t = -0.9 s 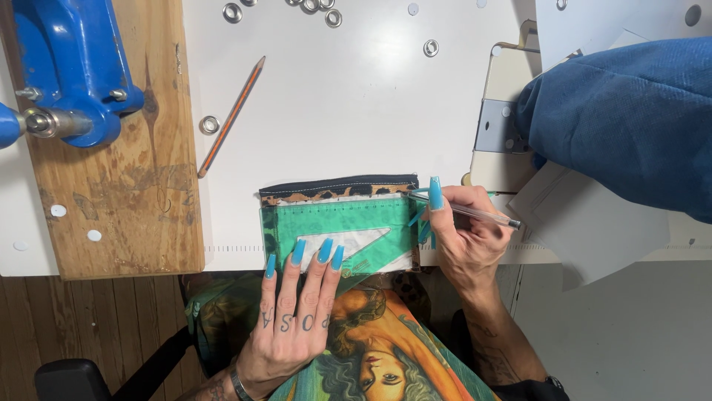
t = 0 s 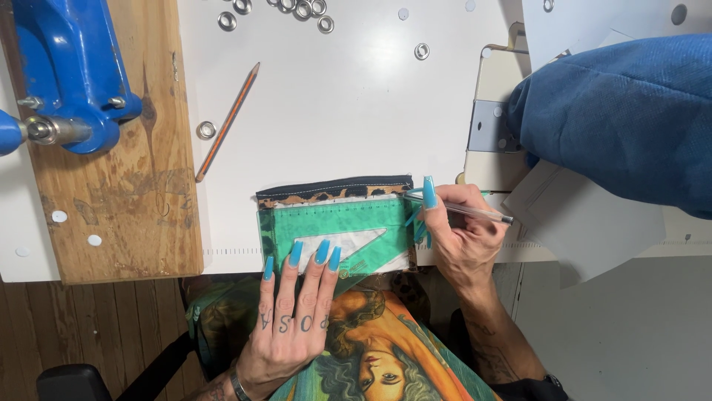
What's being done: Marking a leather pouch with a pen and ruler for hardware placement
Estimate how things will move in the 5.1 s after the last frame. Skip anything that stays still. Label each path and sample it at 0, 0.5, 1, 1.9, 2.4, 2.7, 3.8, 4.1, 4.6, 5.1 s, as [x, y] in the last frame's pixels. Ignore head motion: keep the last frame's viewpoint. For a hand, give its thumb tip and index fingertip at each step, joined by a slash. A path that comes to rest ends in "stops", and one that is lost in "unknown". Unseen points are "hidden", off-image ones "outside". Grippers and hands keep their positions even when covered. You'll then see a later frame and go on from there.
clear ballpoint pen: [459, 208] [469, 208] [461, 206] [454, 225] [384, 225] [387, 222] [405, 216] [316, 224] [307, 221] [308, 221]
green triangular ruler: [339, 229] [340, 229] [340, 228] [338, 235] [335, 238] [334, 235] [335, 237] [327, 241] [311, 248] [308, 249]
left hand: [332, 285]/[335, 265] [334, 283]/[335, 266] [337, 281]/[334, 264] [322, 292]/[330, 269] [320, 300]/[327, 270] [321, 296]/[328, 269] [322, 296]/[325, 270] [313, 302]/[316, 269] [303, 312]/[306, 273] [301, 310]/[302, 272]
right hand: [432, 194]/[429, 203] [442, 192]/[438, 202] [432, 194]/[430, 203] [432, 215]/[436, 206] [361, 218]/[361, 214] [360, 215]/[360, 215] [380, 208]/[382, 204] [304, 221]/[301, 217] [292, 214]/[297, 225] [294, 216]/[297, 224]

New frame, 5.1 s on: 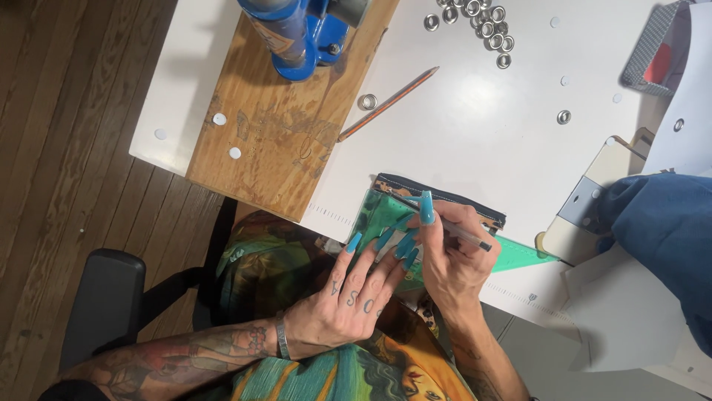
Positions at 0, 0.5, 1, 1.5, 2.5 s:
clear ballpoint pen: [437, 219] [599, 304] outside outside hidden
green triangular ruler: [418, 244] [425, 251] [405, 368] outside outside
left hand: [392, 295]/[403, 262] [390, 294]/[409, 275] outside outside [346, 396]/[379, 366]
right hand: [431, 211]/[420, 218] [593, 289]/[605, 265] outside outside [615, 339]/[612, 348]

